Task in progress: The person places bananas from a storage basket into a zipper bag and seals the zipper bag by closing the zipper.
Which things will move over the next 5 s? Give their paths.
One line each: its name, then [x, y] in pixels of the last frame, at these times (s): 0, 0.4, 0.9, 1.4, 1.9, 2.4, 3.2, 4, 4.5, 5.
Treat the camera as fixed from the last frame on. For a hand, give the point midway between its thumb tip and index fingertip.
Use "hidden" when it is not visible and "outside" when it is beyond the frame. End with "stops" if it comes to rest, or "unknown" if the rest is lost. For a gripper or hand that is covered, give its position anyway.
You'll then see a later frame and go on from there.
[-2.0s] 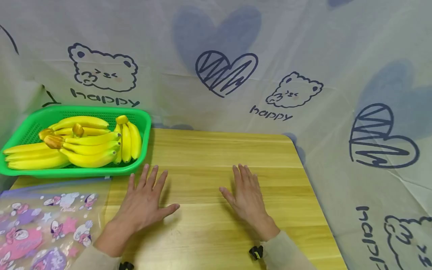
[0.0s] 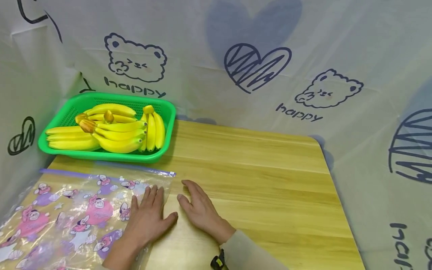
small clear printed zipper bag: [121, 214] [141, 213] [165, 217] [192, 211] [218, 187] [214, 184] [203, 187] [198, 189] stops
left hand: [169, 196] [188, 203] [202, 204] [217, 215] [209, 200] [198, 187] [194, 201] [209, 192] [236, 186] [233, 183]
right hand: [182, 184] [185, 180] [203, 179] [232, 178] [249, 191] [237, 211] [234, 196] [243, 188] [246, 189] [242, 186]

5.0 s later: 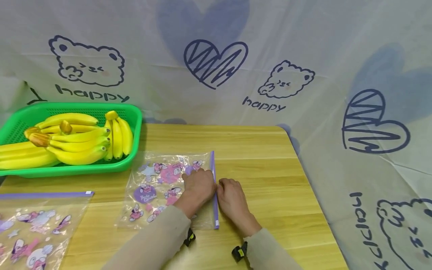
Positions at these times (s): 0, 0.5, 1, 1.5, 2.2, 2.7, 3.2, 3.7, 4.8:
small clear printed zipper bag: [170, 190] [170, 183] [172, 166] [207, 146] [207, 160] [208, 162] [198, 182] [197, 179] [199, 185]
left hand: [209, 179] [205, 171] [197, 152] [175, 137] [163, 149] [172, 151] [171, 153] [163, 158] [159, 160]
right hand: [217, 181] [215, 175] [210, 157] [249, 132] [243, 136] [231, 130] [213, 152] [225, 150] [221, 157]

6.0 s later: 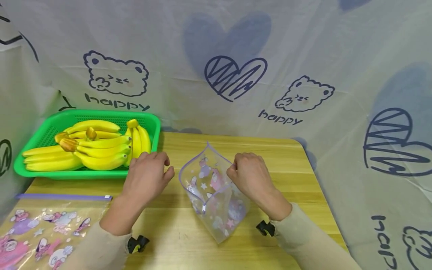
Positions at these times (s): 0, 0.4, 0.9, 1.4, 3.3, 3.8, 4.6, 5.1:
small clear printed zipper bag: [215, 197] [216, 196] [218, 198] [219, 199] [222, 204] stops
large banana bunch with green tips: [99, 153] [99, 153] [99, 153] [99, 153] [112, 145] [121, 132] [123, 135] [123, 131]
left hand: [170, 166] [133, 160] [82, 145] [76, 151] [96, 142] [117, 128] [118, 133] [121, 132]
right hand: [235, 169] [237, 170] [238, 172] [239, 174] [238, 177] stops

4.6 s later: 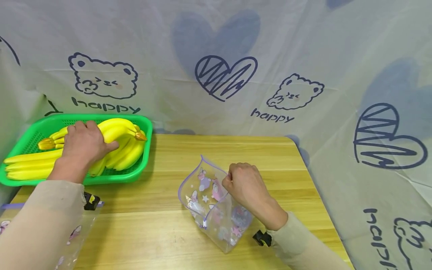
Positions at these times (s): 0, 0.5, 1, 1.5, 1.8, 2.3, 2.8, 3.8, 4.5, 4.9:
small clear printed zipper bag: [215, 206] [216, 206] [216, 204] [217, 203] [217, 202] [217, 197] [218, 190] [223, 179] [217, 201] [220, 195]
large banana bunch with green tips: [111, 139] [112, 134] [125, 132] [149, 141] [158, 155] [170, 173] [183, 176] [192, 170] [185, 188] [187, 184]
left hand: [108, 137] [111, 135] [124, 132] [146, 145] [157, 158] [170, 173] [184, 175] [189, 164] [182, 169] [185, 165]
right hand: [230, 179] [231, 178] [233, 176] [233, 175] [233, 174] [227, 169] [214, 173] [206, 182] [202, 185] [206, 181]

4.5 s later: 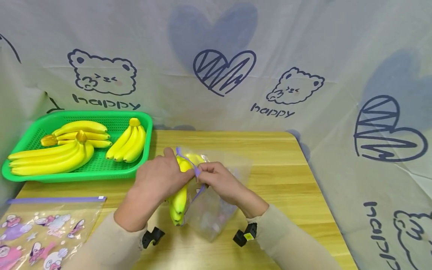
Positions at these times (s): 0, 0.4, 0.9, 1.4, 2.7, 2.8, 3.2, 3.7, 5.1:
small clear printed zipper bag: [216, 195] [218, 189] [214, 189] [209, 186] [204, 178] [201, 178] [201, 192] [201, 187] [204, 184]
large banana bunch with green tips: [184, 182] [186, 179] [182, 182] [184, 182] [200, 169] [200, 168] [203, 184] [200, 179] [205, 178]
left hand: [182, 164] [184, 160] [181, 165] [179, 157] [177, 137] [176, 133] [178, 141] [180, 141] [166, 144]
right hand: [201, 179] [205, 176] [206, 175] [202, 177] [230, 155] [232, 154] [230, 154] [226, 152] [241, 154]

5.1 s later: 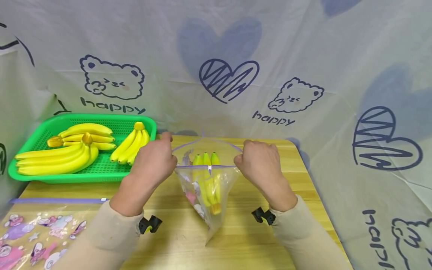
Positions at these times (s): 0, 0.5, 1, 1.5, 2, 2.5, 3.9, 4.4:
left hand: [171, 147] [178, 143] [180, 144] [175, 145] [151, 136] [139, 145] [131, 148] [131, 154]
right hand: [244, 158] [233, 158] [229, 158] [235, 158] [231, 161] [229, 163] [228, 166] [229, 167]

